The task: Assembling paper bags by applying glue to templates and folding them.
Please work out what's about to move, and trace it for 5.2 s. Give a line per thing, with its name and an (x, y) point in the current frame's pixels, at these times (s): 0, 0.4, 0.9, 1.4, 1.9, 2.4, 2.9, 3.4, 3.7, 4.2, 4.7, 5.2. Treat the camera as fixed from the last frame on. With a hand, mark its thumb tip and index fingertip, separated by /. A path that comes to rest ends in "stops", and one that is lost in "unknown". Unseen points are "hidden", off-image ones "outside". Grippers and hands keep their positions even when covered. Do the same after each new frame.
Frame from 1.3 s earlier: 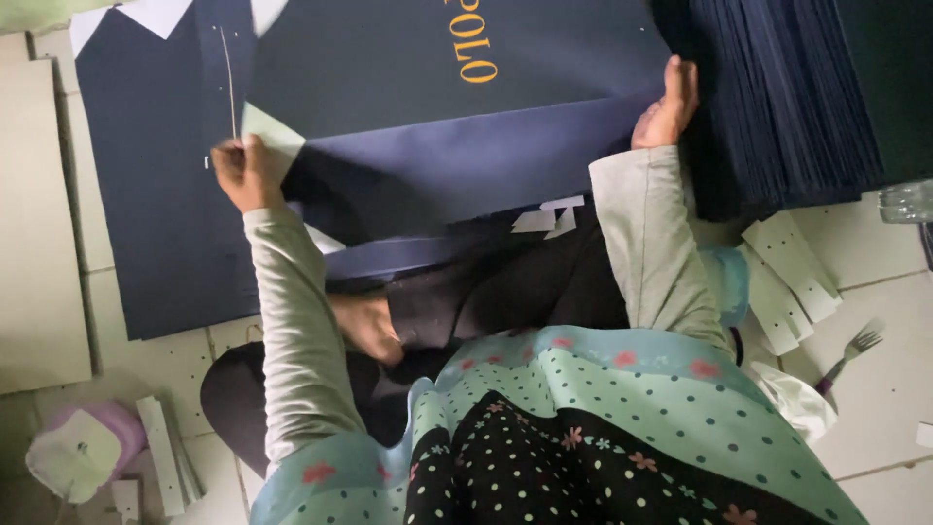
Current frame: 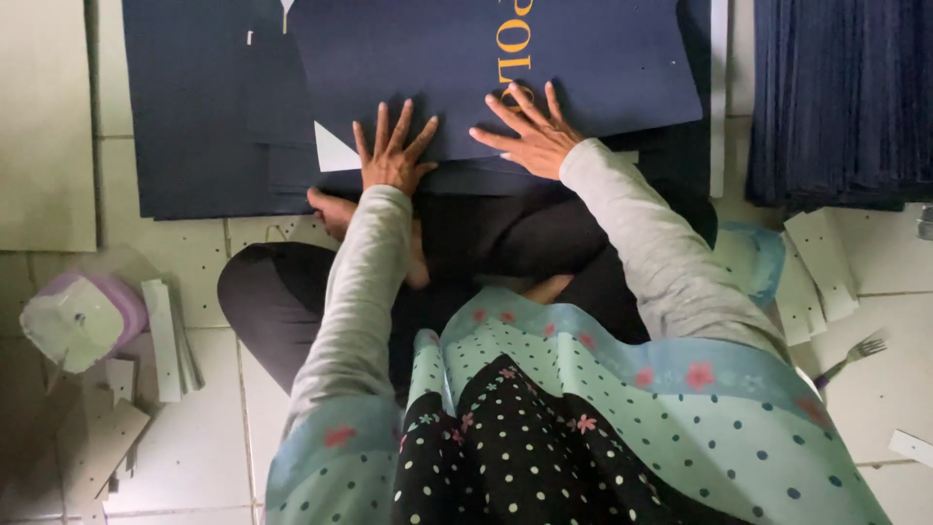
left hand: (431, 168)/(434, 116) (432, 169)/(434, 122) (461, 163)/(456, 119) (416, 164)/(407, 117) (369, 148)/(378, 138) (413, 144)/(412, 117) (482, 146)/(465, 101) (482, 149)/(470, 105) (482, 147)/(468, 103) (379, 147)/(343, 109) (500, 135)/(498, 99) (386, 140)/(354, 100)
right hand: (506, 154)/(476, 129) (506, 163)/(477, 142) (507, 162)/(476, 146) (508, 164)/(478, 145) (506, 158)/(480, 142) (504, 157)/(478, 141) (569, 155)/(540, 143) (622, 158)/(611, 134) (618, 149)/(615, 146) (624, 148)/(615, 132) (614, 129)/(565, 127) (614, 147)/(601, 125)

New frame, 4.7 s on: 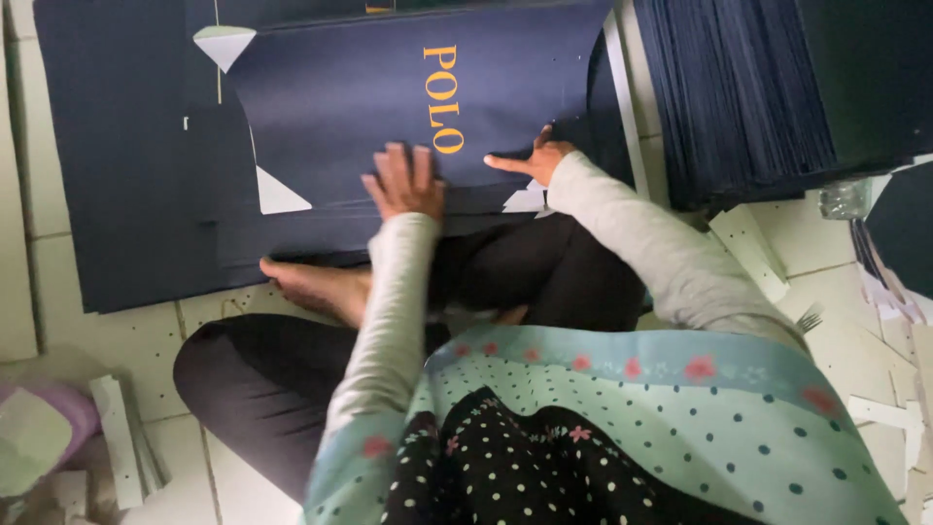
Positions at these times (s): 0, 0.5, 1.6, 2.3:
navy POLO paper bag: (420, 114) (417, 106) (412, 148) (418, 145)
left hand: (429, 172)/(419, 141) (321, 188)/(283, 155) (410, 203)/(373, 167) (409, 208)/(373, 169)
right hand: (536, 155)/(491, 157) (543, 170)/(528, 152) (386, 92)/(375, 52) (381, 62)/(387, 58)

